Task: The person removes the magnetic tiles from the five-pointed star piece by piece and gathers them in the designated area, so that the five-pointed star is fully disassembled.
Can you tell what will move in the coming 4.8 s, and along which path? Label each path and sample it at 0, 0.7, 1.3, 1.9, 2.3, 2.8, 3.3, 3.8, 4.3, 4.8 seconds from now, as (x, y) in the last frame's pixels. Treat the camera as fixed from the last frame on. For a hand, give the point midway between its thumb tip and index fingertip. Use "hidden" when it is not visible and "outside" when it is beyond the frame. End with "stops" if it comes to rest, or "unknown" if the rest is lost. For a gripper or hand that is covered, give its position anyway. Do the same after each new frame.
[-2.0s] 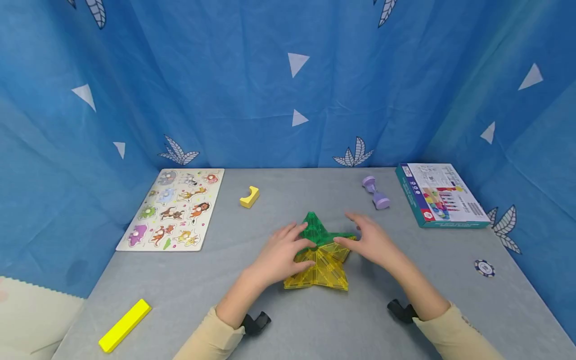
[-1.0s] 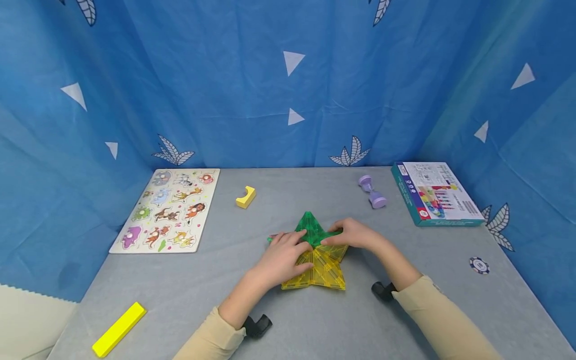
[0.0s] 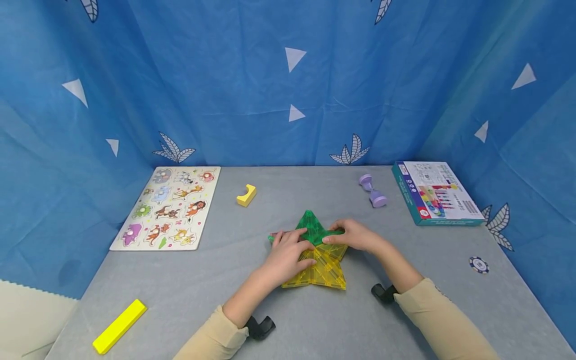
green triangular magnetic tile: (331, 234) (329, 235) (330, 234) (331, 235) (333, 233) (335, 225) (367, 221) (392, 224) (388, 227) (391, 229)
right hand: (326, 239) (321, 240) (322, 241) (323, 242) (323, 238) (323, 229) (362, 221) (388, 224) (384, 223) (341, 243)

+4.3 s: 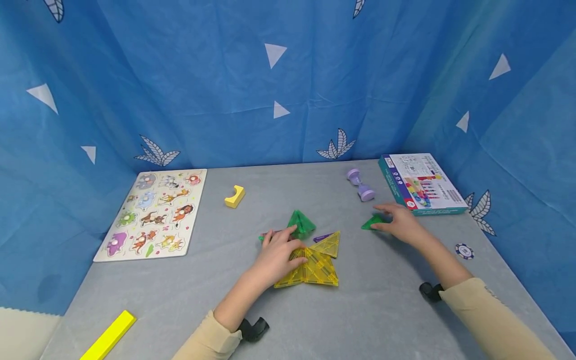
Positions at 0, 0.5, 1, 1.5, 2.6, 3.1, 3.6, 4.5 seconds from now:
yellow triangular magnetic tile: (329, 244) (329, 244) (328, 245) (333, 241) (308, 249) (305, 240) (304, 234) (332, 205)
purple triangular magnetic tile: (320, 238) (320, 238) (320, 238) (327, 234) (304, 237) (301, 230) (299, 225) (243, 232)
left hand: (307, 258) (307, 258) (307, 258) (307, 258) (302, 241) (298, 233) (295, 227) (231, 230)
right hand: (373, 218) (331, 240) (327, 249) (334, 245) (310, 251) (308, 243) (305, 238) (335, 208)

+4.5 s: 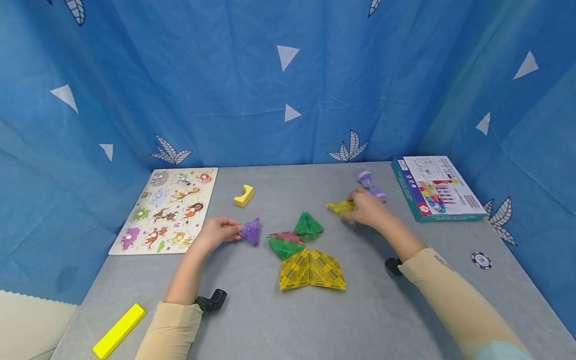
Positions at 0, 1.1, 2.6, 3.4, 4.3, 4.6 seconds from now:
green triangular magnetic tile: (313, 224) (313, 224) (312, 226) (314, 220) (328, 209) (334, 207)
purple triangular magnetic tile: hidden hidden hidden (313, 228) (317, 216) (323, 216)
left hand: (239, 229) (258, 224) (308, 231) stops
right hand: (345, 210) (344, 213) (309, 235) (324, 220) (342, 205) (345, 199)

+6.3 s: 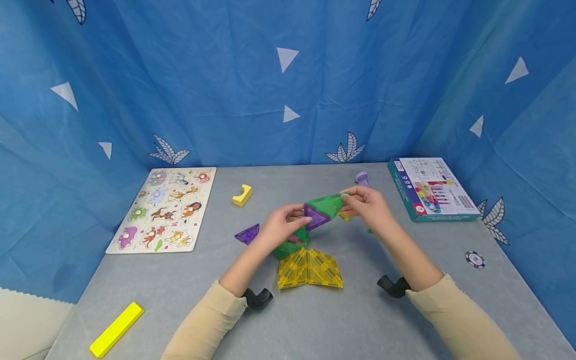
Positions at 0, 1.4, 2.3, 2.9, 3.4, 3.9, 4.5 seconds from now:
green triangular magnetic tile: (328, 205) (353, 232) (355, 237) (346, 231) stops
purple triangular magnetic tile: (315, 217) (284, 207) (281, 210) stops
green triangular magnetic tile: (303, 236) (303, 236) (303, 236) (303, 236) (303, 230) (303, 227) (319, 206)
left hand: (309, 214) (279, 205) (278, 202) (305, 258) stops
right hand: (342, 196) (361, 223) (362, 222) (324, 225) (307, 223) (304, 222) (325, 196)

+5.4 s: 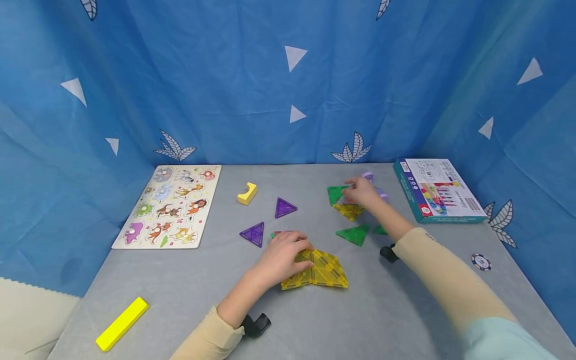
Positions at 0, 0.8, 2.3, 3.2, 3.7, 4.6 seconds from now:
yellow triangular magnetic tile: (332, 264) (334, 268) (355, 263) (351, 255) (364, 239) (406, 258)
yellow triangular magnetic tile: hidden hidden (348, 264) (350, 251) (339, 257) (237, 214)
left hand: (314, 260) (314, 259) (314, 260) (341, 246) (329, 254) (229, 213)
right hand: (343, 188) (320, 263) (348, 246) (341, 242) (357, 230) (393, 257)

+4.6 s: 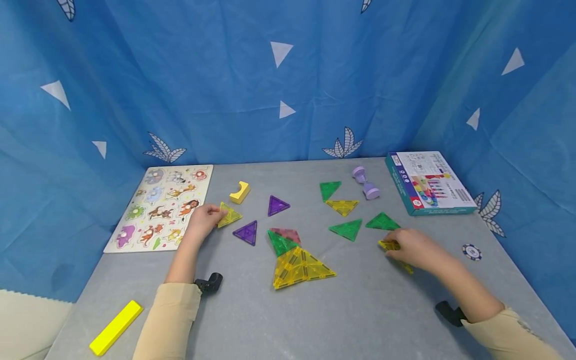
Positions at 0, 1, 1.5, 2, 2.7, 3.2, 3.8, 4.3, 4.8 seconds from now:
yellow triangular magnetic tile: (315, 268) (315, 268) (316, 270) (319, 266) (330, 230) (312, 214) stops
left hand: (221, 213) (250, 209) (304, 254) (302, 259) stops
right hand: (386, 251) (364, 241) (311, 260) (309, 265) (326, 225) (309, 207) (313, 204) (305, 261) (299, 270)

